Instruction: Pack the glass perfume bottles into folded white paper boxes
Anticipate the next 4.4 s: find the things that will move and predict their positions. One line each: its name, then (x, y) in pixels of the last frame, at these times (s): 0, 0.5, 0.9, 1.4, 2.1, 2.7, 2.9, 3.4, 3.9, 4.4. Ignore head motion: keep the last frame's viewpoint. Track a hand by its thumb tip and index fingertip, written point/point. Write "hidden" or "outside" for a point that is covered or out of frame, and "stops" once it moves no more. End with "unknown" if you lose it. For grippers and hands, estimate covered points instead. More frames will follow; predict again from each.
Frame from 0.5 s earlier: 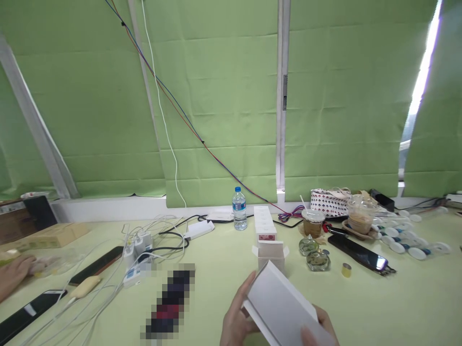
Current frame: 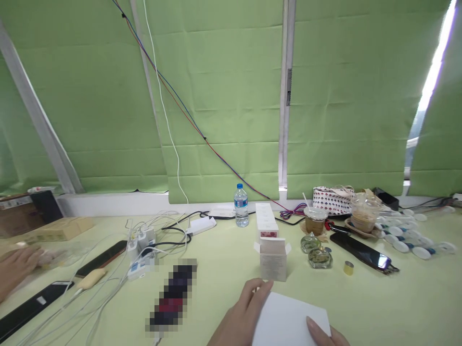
plain white cardboard insert: (290, 323) (282, 269) (278, 236) (269, 245) (265, 246) (264, 249) (265, 250) (265, 252) stops
left hand: (277, 334)/(270, 284) (270, 294)/(257, 248) (264, 270)/(264, 243) (261, 271)/(262, 245) (258, 266)/(257, 242) (256, 261)/(260, 249) (257, 262)/(262, 254) (257, 261)/(263, 253) (256, 261)/(258, 248) (257, 259)/(248, 243)

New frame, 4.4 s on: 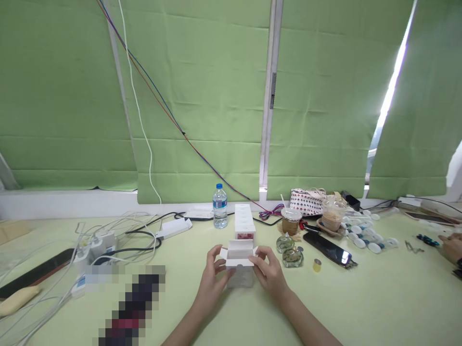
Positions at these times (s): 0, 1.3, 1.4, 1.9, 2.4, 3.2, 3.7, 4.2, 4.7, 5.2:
left hand: (232, 266)/(224, 250) (235, 271)/(234, 256) (235, 271)/(235, 254) (234, 272)/(235, 255) (238, 275)/(238, 258) (235, 282)/(239, 272) unknown
right hand: (258, 263)/(248, 261) (261, 259)/(254, 267) (260, 262)/(253, 265) (259, 265)/(250, 257) (258, 256)/(257, 268) (260, 252)/(264, 266) (259, 253)/(263, 268) (260, 253)/(261, 264) (264, 252)/(261, 265) (262, 253)/(260, 268)

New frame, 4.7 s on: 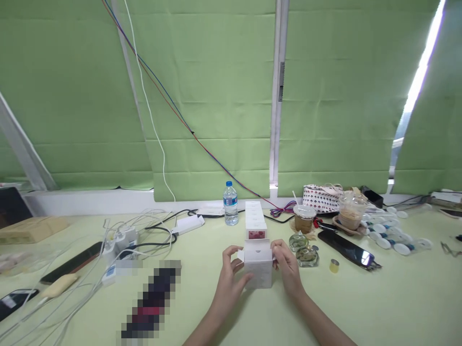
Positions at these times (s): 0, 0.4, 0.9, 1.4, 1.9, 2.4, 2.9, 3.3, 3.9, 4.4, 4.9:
white perfume box with green picture: (258, 269) (257, 271) (254, 272) (254, 269) (249, 262) (250, 260) (250, 259) (251, 263) stops
round glass perfume bottle: (299, 243) (299, 243) (299, 243) (299, 243) (299, 243) (299, 243) (300, 249) (301, 256) (296, 292) stops
left hand: (250, 271)/(240, 252) (249, 270)/(241, 257) (245, 271)/(245, 255) (244, 271)/(241, 258) (234, 273)/(237, 260) (239, 266)/(241, 257) (243, 270)/(244, 258) (243, 282)/(234, 265) (288, 305)/(296, 282) (289, 308)/(296, 283) (291, 303)/(299, 283)
right hand: (275, 248)/(272, 262) (273, 250)/(272, 264) (269, 259)/(261, 257) (266, 264)/(264, 270) (281, 265)/(280, 249) (320, 236)/(317, 230) unknown

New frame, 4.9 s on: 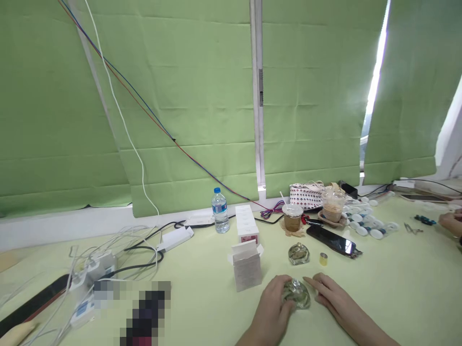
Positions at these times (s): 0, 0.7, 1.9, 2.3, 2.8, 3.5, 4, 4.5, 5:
round glass perfume bottle: (296, 294) (297, 300) (300, 311) (300, 313) (302, 312) (299, 306) (299, 302) (296, 304) (291, 271)
silver perfume cap: hidden (332, 284) (332, 284) (332, 284) (324, 280) (313, 274) (289, 286) (299, 290) (302, 258)
left hand: (290, 305)/(295, 284) (289, 308)/(297, 288) (295, 309)/(304, 285) (297, 318)/(298, 281) (300, 325)/(295, 278) (297, 318)/(291, 274) (295, 315)/(292, 277) (302, 321)/(292, 279) (240, 283)/(236, 258)
right hand: (319, 292)/(307, 284) (318, 295)/(314, 300) (309, 287)/(302, 286) (307, 299)/(299, 289) (323, 293)/(316, 273) (317, 273)/(313, 265) (300, 284)/(290, 276) (304, 305)/(294, 276) (298, 269)/(300, 245)

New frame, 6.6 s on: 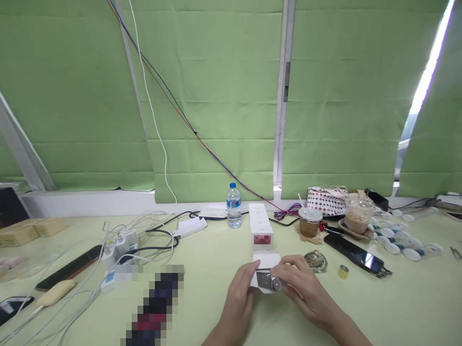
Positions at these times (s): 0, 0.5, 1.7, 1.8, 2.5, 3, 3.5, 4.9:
left hand: (248, 288)/(261, 264) (252, 288)/(265, 266) (259, 290)/(262, 277) (258, 288)/(263, 276) (256, 276)/(264, 266) (257, 279)/(265, 268) (256, 276)/(259, 266) (251, 283)/(262, 273)
right hand: (283, 289)/(270, 277) (279, 280)/(270, 282) (284, 265)/(289, 251) (284, 265)/(289, 253) (279, 260)/(272, 253) (285, 274)/(270, 266) (280, 263)/(268, 261) (279, 262)/(266, 259)

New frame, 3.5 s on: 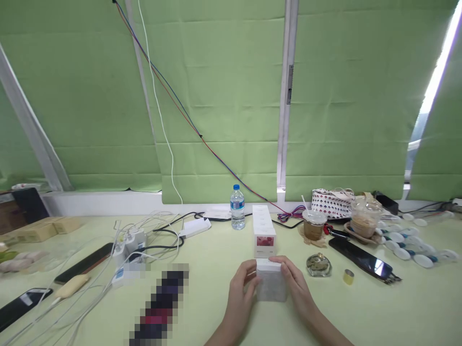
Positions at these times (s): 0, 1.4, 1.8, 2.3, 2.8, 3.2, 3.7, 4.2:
white perfume box with green picture: (271, 282) (272, 280) (273, 280) (270, 275) (273, 279) (276, 273) (272, 267) (266, 250)
left hand: (259, 276)/(262, 266) (254, 283)/(265, 273) (254, 283)/(266, 271) (261, 277)/(260, 266) (263, 288)/(251, 252) (263, 294)/(259, 254) (261, 285)/(261, 252) (260, 264)/(254, 235)
right hand: (282, 263)/(270, 262) (281, 263)/(269, 260) (284, 271)/(270, 262) (278, 280)/(275, 253) (281, 295)/(270, 257) (284, 267)/(277, 256) (278, 276)/(277, 251) (271, 259)/(273, 234)

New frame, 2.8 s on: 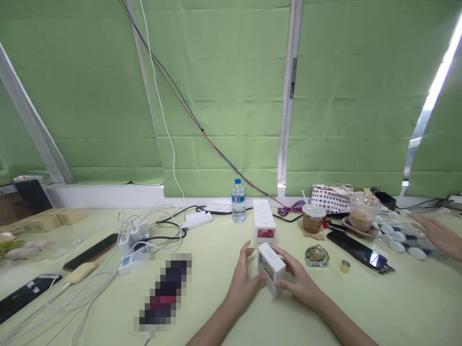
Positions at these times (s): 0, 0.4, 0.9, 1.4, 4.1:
white perfume box with green picture: (271, 269) (274, 263) (271, 258) (265, 242) (261, 247)
left hand: (262, 276)/(251, 243) (262, 282)/(259, 245) (261, 274)/(261, 243) (260, 255)/(254, 228) (221, 215)/(221, 209)
right hand: (280, 281)/(270, 248) (283, 257)/(277, 247) (277, 266)/(276, 243) (271, 250)/(273, 227) unknown

